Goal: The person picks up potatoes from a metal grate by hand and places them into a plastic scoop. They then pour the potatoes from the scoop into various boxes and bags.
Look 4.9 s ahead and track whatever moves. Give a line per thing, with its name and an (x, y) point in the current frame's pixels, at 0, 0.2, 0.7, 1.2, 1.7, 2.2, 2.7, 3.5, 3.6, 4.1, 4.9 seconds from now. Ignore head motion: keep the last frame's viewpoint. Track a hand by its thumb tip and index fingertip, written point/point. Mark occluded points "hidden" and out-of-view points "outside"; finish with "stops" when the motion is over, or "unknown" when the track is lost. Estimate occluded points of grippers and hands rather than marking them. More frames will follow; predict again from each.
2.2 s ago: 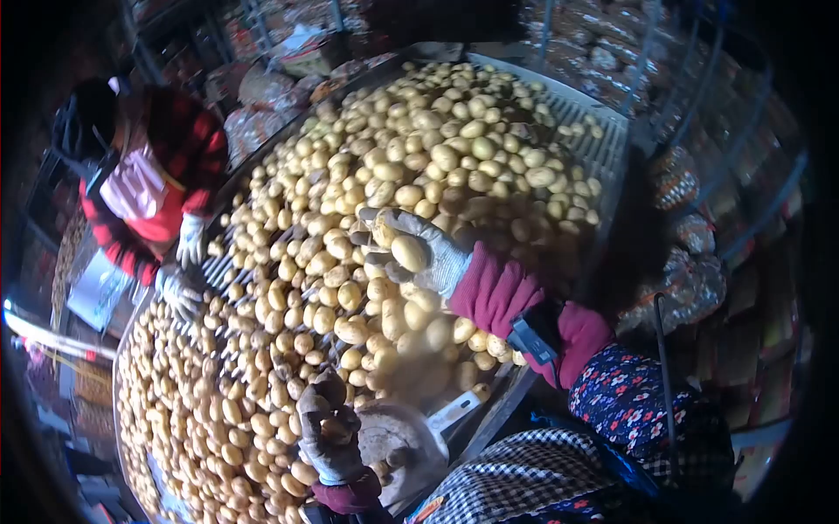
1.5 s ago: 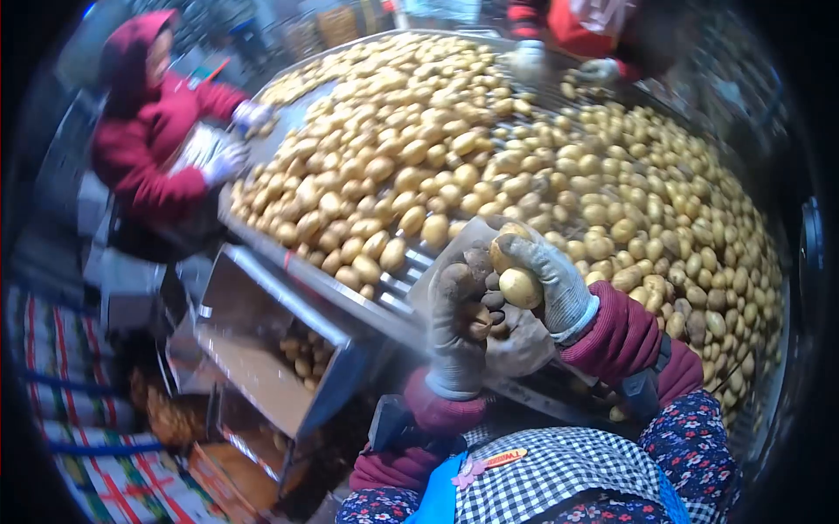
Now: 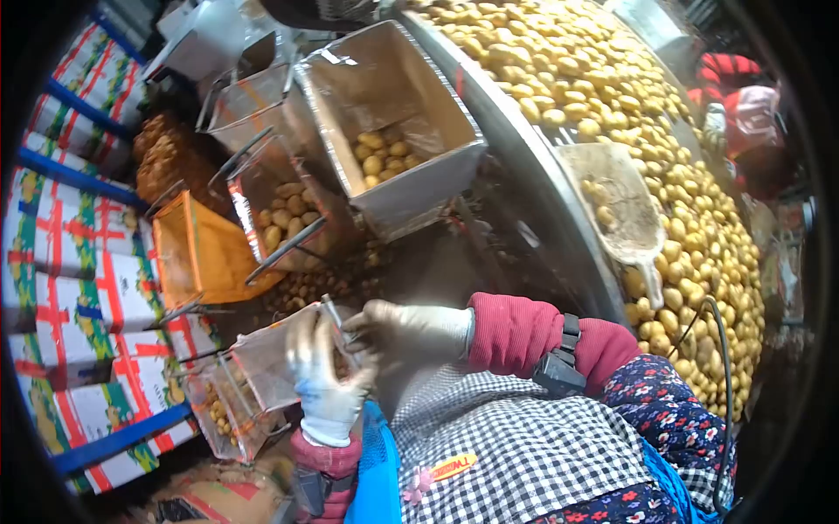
left hand: (365, 364)/(324, 321) (448, 355)/(447, 307) (508, 317)/(489, 254) (518, 346)/(534, 309) (520, 306)/(518, 297) (534, 336)/(542, 333) (529, 247)/(549, 203) (509, 300)/(518, 280) (510, 278)/(532, 256) (533, 239)/(558, 210) (535, 266)/(537, 248)
right hand: (367, 313)/(347, 337) (411, 366)/(405, 380) (538, 317)/(480, 256) (533, 344)/(500, 258) (579, 338)/(528, 255) (539, 393)/(500, 321) (586, 262)/(548, 215) (516, 326)/(508, 315) (509, 311)/(499, 307) (621, 219)/(564, 188) (555, 282)/(536, 229)

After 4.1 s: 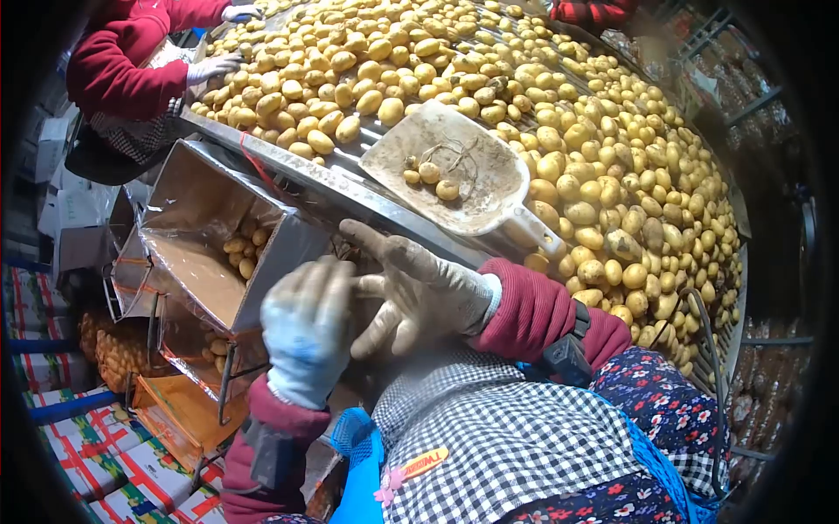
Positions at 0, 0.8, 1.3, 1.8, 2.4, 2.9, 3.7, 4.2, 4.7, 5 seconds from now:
large blemished potato: (623, 245) (623, 245) (623, 245) (623, 245) (618, 213) (404, 332) (385, 367) (380, 351) (376, 336) (380, 338)
left hand: (339, 307)/(339, 269) (387, 304)/(383, 282) (428, 330)/(423, 315) (496, 261)/(514, 230) (588, 241)/(592, 183) (429, 354)/(420, 320) (396, 373)/(373, 346) (379, 327)/(370, 320) (365, 338)/(360, 322) (361, 332)/(364, 328)
right hand: (397, 240)/(344, 231) (373, 345)/(347, 286) (445, 321)/(421, 243) (589, 249)/(604, 214) (635, 201)/(623, 182) (411, 330)/(409, 297) (375, 340)/(368, 356) (371, 307)/(377, 324) (375, 302)/(378, 319) (373, 313)/(388, 319)

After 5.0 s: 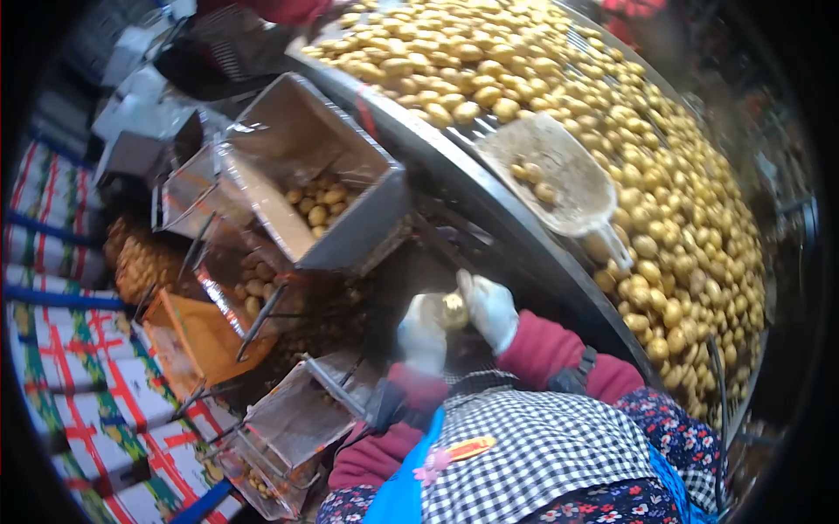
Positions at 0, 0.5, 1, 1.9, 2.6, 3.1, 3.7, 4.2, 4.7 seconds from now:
white plastic scoop: (551, 176) (551, 176) (551, 176) (552, 180) (521, 187) (523, 168) stops
large blemished potato: (450, 310) (447, 324) (440, 341) hidden hidden hidden hidden hidden hidden
left hand: (436, 298)/(436, 297) (455, 346)/(439, 291) (436, 352)/(425, 332) (453, 184)/(458, 142) (593, 127)/(598, 115) (657, 170)/(664, 154) (644, 181)/(663, 168) (649, 187)/(660, 175) (646, 147)/(654, 142)
right hand: (455, 282)/(461, 295) (449, 291)/(447, 310) (437, 319)/(449, 315) (616, 237)/(630, 215) (602, 235)/(596, 216) (645, 215)/(640, 201) (629, 191)/(624, 184) (643, 189)/(641, 185) (645, 165)/(650, 161)

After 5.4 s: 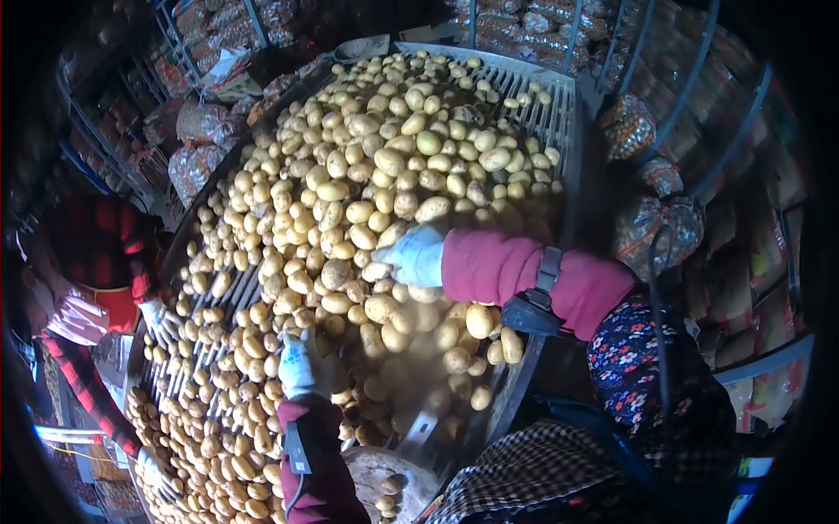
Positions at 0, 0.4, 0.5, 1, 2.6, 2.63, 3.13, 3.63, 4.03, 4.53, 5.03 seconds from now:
handful of mixed-size potatoes: hidden hidden hidden (351, 425) (332, 457) (333, 454) (342, 448) (336, 447) (339, 450) (348, 459) (387, 468)
left hand: (332, 350)/(310, 330) (336, 357)/(326, 339) (316, 363)/(311, 344) (302, 412)/(320, 377) (300, 457)/(295, 436) (299, 454)/(294, 433) (332, 449)/(321, 433) (321, 445)/(322, 437) (312, 453)/(321, 437) (309, 463)/(307, 430) (354, 484)/(355, 433)
right hand: (398, 272)/(377, 258) (368, 298)/(361, 286) (358, 328)/(350, 311) (320, 410)/(292, 393) (262, 289)/(255, 280) (253, 254)/(247, 245) (248, 167)/(234, 152) (248, 176)/(251, 163) (256, 244)/(253, 229) (243, 300)/(239, 296) (352, 441)/(334, 445)

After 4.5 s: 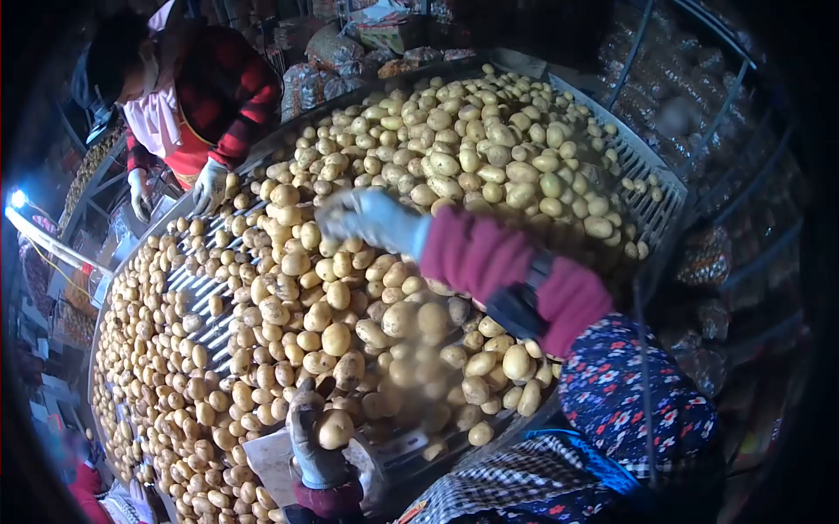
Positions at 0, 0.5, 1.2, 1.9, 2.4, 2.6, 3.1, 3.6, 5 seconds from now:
handful of mixed-size potatoes: (332, 424) (366, 451) (364, 481) (362, 491) outside outside outside outside outside
small oval potato: hidden hidden (369, 256) (369, 256) (381, 308) (372, 287) hidden hidden hidden
left hand: (294, 410)/(308, 378) (328, 451)/(353, 404) (342, 494)/(334, 458) (335, 510)/(326, 466) outside/(337, 512) outside outside outside unknown
right hand: (322, 227)/(318, 222) (348, 411)/(327, 405) (369, 234)/(357, 226) (406, 309)/(380, 290) (377, 333)/(367, 321) (360, 305)/(354, 307) outside outside outside

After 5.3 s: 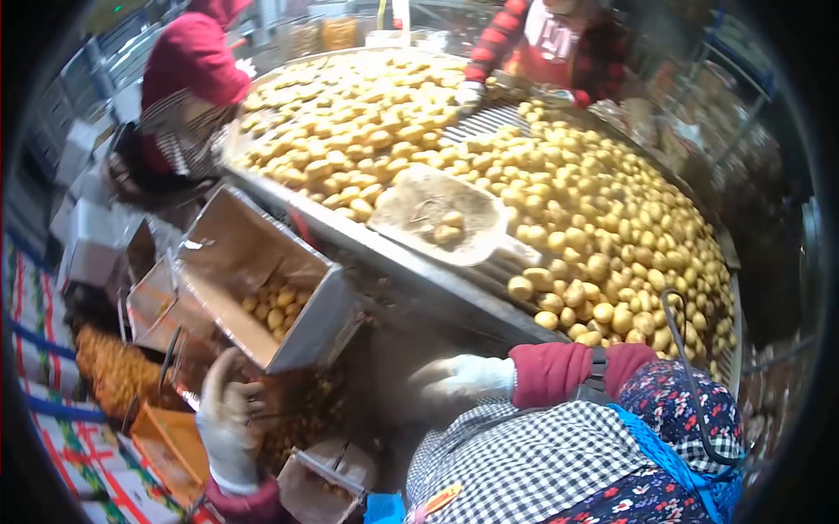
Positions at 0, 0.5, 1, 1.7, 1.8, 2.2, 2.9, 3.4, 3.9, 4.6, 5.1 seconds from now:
white plastic scoop: (442, 217) (442, 217) (453, 218) (603, 193) stops
handful of small blemished potatoes: hidden hidden hidden hidden hidden hidden (465, 226) (476, 257) (460, 224) (456, 223) (453, 230)
left hand: (237, 384)/(234, 357) (690, 292)/(688, 235) (659, 229)/(650, 200) (450, 197)/(468, 170) (433, 187)/(450, 168) (403, 169)/(418, 156) (461, 205)/(483, 193) (464, 214)/(484, 190) (409, 177)/(411, 161) (385, 159)/(385, 159) (387, 161)/(389, 159)
right hand: (429, 394)/(414, 384) (525, 238)/(528, 209) (499, 273)/(490, 244) (604, 247)/(618, 230) (618, 240)/(636, 222) (481, 217)/(479, 202) (455, 219)/(452, 227) (484, 236)/(454, 236) (472, 199)/(444, 211) (462, 210)/(442, 210) (462, 208)/(436, 223)

